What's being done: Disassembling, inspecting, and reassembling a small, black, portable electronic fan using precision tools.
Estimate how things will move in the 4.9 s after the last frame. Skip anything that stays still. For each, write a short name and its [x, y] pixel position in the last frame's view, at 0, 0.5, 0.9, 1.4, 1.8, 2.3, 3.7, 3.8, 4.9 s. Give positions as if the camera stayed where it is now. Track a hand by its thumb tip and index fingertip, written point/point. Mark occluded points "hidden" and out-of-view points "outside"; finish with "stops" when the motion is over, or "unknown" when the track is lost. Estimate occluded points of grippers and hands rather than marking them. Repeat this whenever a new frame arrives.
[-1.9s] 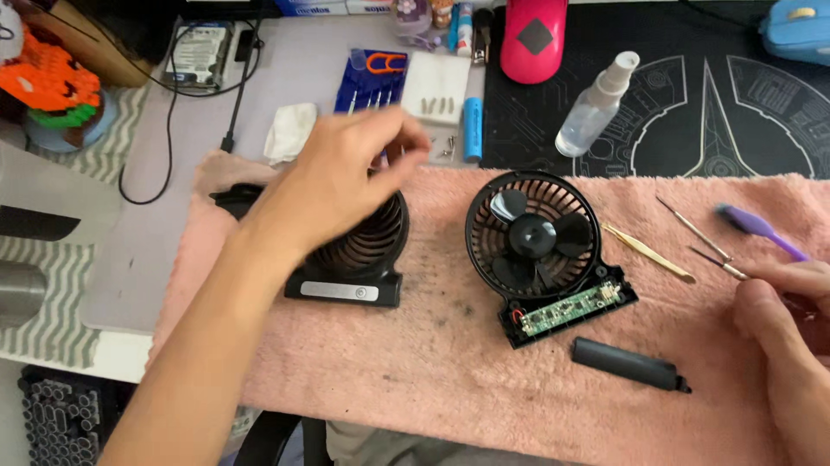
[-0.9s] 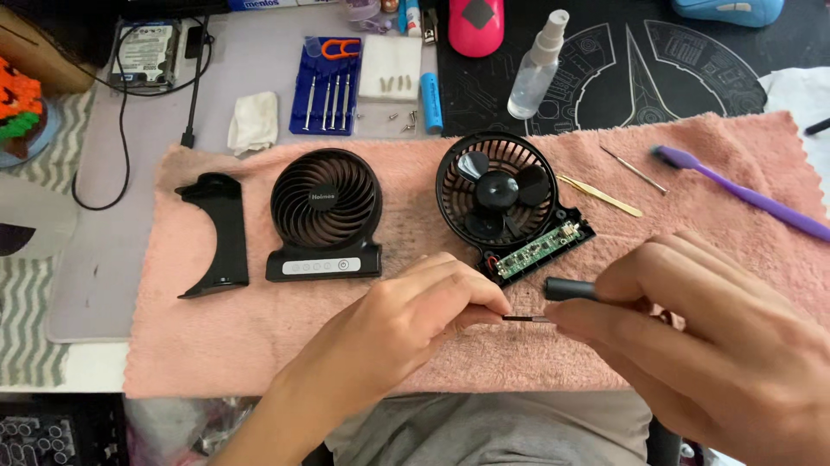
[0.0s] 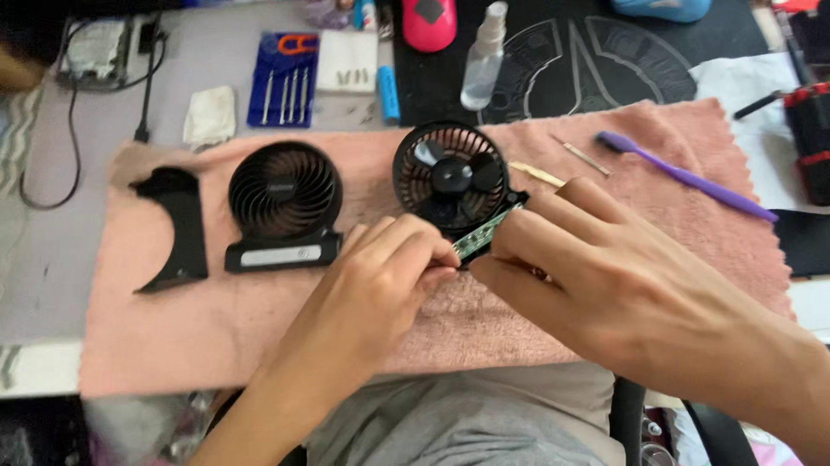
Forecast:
silver precision screwdriver with black tip: [494, 294] [498, 300] [485, 301] [478, 289] [476, 278] [474, 267] hidden hidden hidden
tiny silver screw: hidden hidden hidden hidden [453, 276] [453, 261] [451, 261] stops
left hand: [455, 275]/[447, 270] [456, 309]/[465, 301] [451, 309]/[456, 301] [452, 295]/[449, 285] [454, 283]/[445, 279] [455, 270]/[443, 272] [456, 275]/[445, 268] [457, 274]/[443, 265] [430, 260]/[439, 258]
right hand: [488, 275]/[503, 276] [508, 312]/[501, 297] [495, 317]/[494, 302] [494, 298]/[484, 284] [493, 287]/[490, 276] [492, 272]/[485, 264] [479, 263]/[485, 253] [478, 262]/[482, 253] [472, 261]/[484, 254]

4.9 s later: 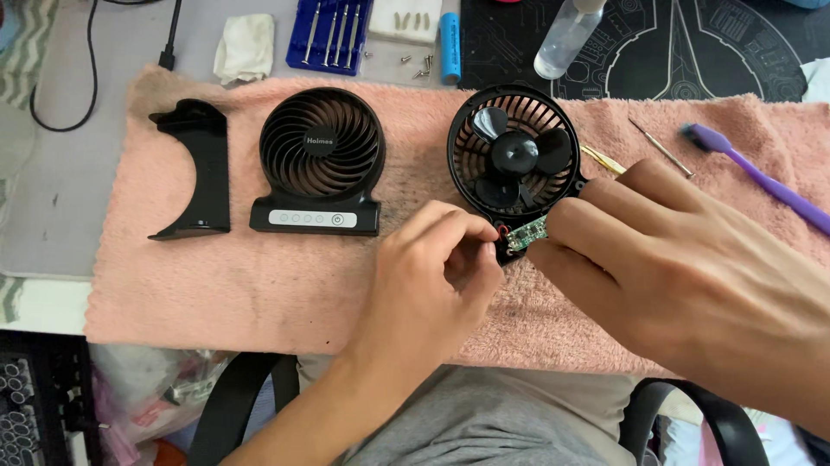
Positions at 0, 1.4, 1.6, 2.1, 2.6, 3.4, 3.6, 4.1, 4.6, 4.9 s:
silver precision screwdriver with black tip: hidden hidden hidden hidden hidden [536, 229] [541, 226] [554, 219] hidden hidden
left hand: [485, 247]/[495, 246] [503, 255]/[502, 250] [505, 257]/[504, 249] [499, 259]/[497, 252] [499, 257]/[499, 253] [505, 260]/[504, 250] stops
right hand: [544, 258]/[556, 251] [573, 247]/[607, 297] [571, 261]/[590, 292] [547, 277]/[587, 283] [583, 244]/[583, 278] [591, 237]/[573, 283] [602, 248]/[597, 282] [604, 222]/[609, 286] [597, 232]/[609, 281] [607, 227]/[619, 286]

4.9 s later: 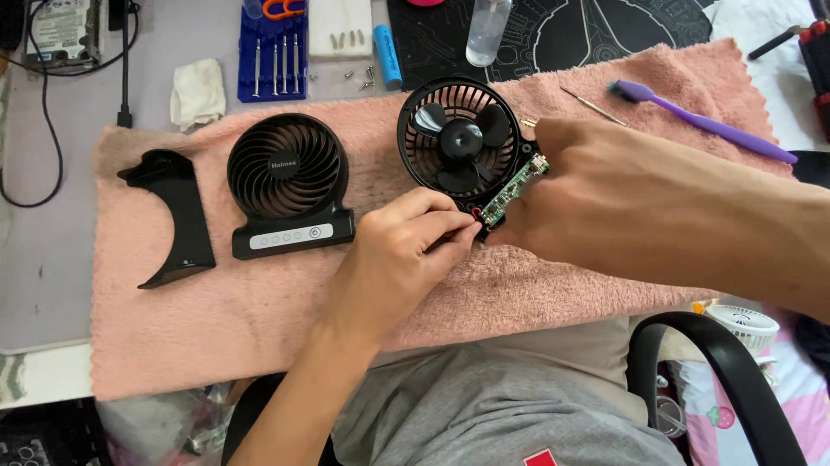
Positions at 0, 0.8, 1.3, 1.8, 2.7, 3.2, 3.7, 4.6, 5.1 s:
silver precision screwdriver with black tip: hidden hidden hidden hidden [543, 161] [526, 171] [527, 161] [536, 172] [531, 176]
left hand: [475, 230]/[473, 221] [474, 228]/[474, 224] [458, 226]/[461, 217] [485, 230]/[472, 199] [457, 236]/[453, 201] stops
right hand: [554, 184]/[575, 234] [536, 180]/[547, 217] [601, 69]/[584, 58] outside [538, 169]/[515, 174] [505, 174]/[499, 196] [504, 164]/[499, 193] [505, 183]/[494, 191] [504, 187]/[491, 194]

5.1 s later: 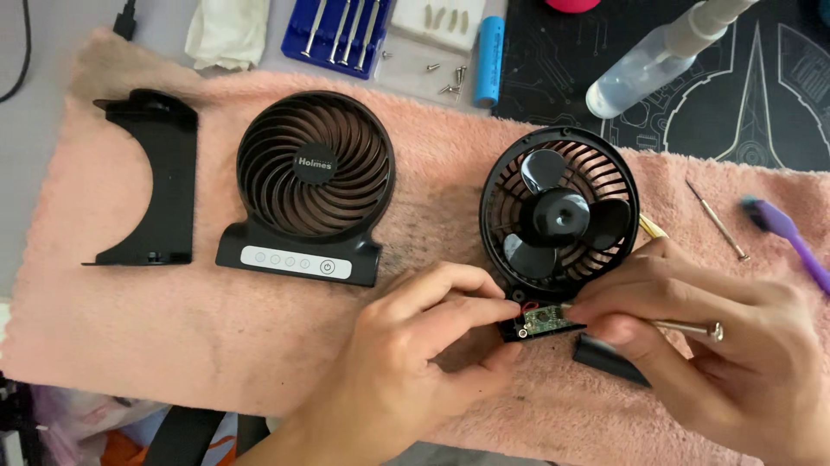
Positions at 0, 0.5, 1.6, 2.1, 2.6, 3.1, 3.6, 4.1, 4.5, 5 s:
silver precision screwdriver with black tip: [648, 322] [659, 323] [752, 248] [761, 272] outside [697, 420] [713, 398] [653, 337] [620, 329] [615, 328]
tiny silver screw: hidden hidden hidden hidden [504, 251] [519, 332] [531, 329] [541, 313] hidden hidden
left hand: [511, 346]/[519, 308] [522, 350]/[539, 309] [390, 53]/[380, 54] [404, 45]/[389, 46] [493, 260]/[513, 237] [505, 341]/[530, 319] [521, 339]/[536, 322] [524, 317]/[542, 305] [491, 326]/[534, 299] [518, 342]/[529, 306]
right hand: [603, 320]/[577, 313] [617, 331]/[592, 319] [716, 238]/[660, 235] [714, 260]/[666, 254] [779, 418]/[689, 353] [677, 422]/[622, 378] [669, 395]/[593, 361] [605, 343]/[575, 324] [576, 346]/[544, 325] [569, 339]/[540, 324]

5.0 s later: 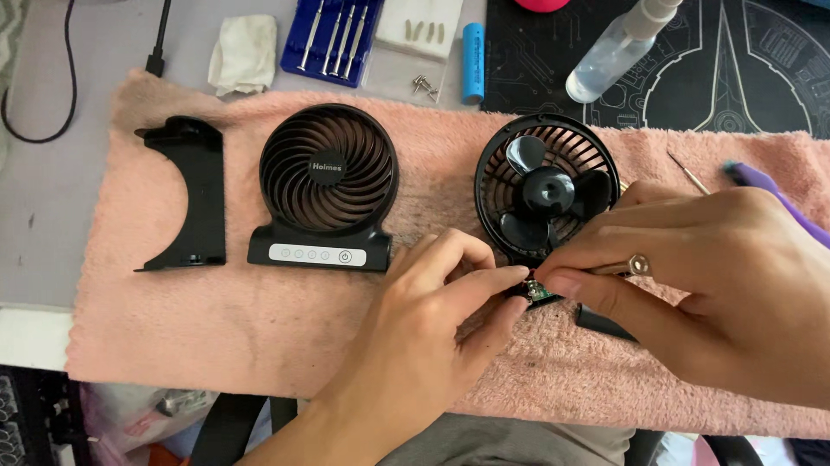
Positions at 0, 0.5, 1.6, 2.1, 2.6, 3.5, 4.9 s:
left hand: [521, 298]/[528, 267] [534, 318]/[518, 274] [523, 316]/[537, 289] [514, 319]/[537, 287] [533, 319]/[540, 282] [528, 317]/[535, 283] [541, 327]/[543, 276]
right hand: [560, 284]/[537, 277] [541, 294]/[528, 268] [525, 312]/[601, 277] [514, 311]/[596, 303] [540, 295]/[623, 293] [564, 296]/[570, 285] [617, 275]/[591, 283]

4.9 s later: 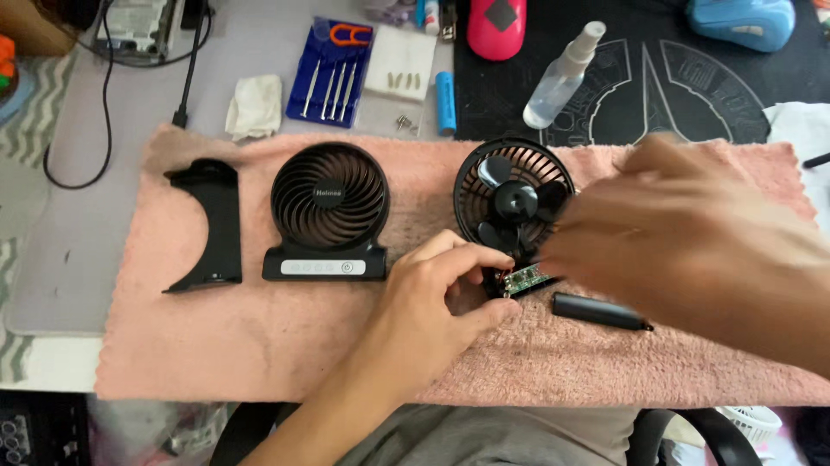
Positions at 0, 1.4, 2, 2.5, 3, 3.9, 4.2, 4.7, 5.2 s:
black fan rear housing with blades and circuit board: [521, 219] [565, 210] [514, 222] [519, 222] [531, 219] [497, 217] [494, 216] [490, 215] [487, 211]
gold tweezers: hidden [623, 209] [623, 209] [623, 209] [638, 210] [594, 301] [593, 296] [582, 299] [559, 301]
left hand: [516, 308]/[514, 266] [604, 289]/[580, 246] [484, 291]/[476, 256] [463, 282]/[474, 254] [561, 306]/[555, 259] [484, 311]/[480, 255] [492, 312]/[476, 252] [488, 302]/[471, 246] [479, 303]/[461, 218]
right hand: [566, 253]/[548, 262] [609, 274]/[607, 215] [572, 303]/[580, 245] [628, 279]/[632, 261] [613, 218]/[614, 200] [570, 310]/[570, 293] [559, 308]/[557, 297] [554, 306]/[534, 292] [537, 309]/[525, 297]

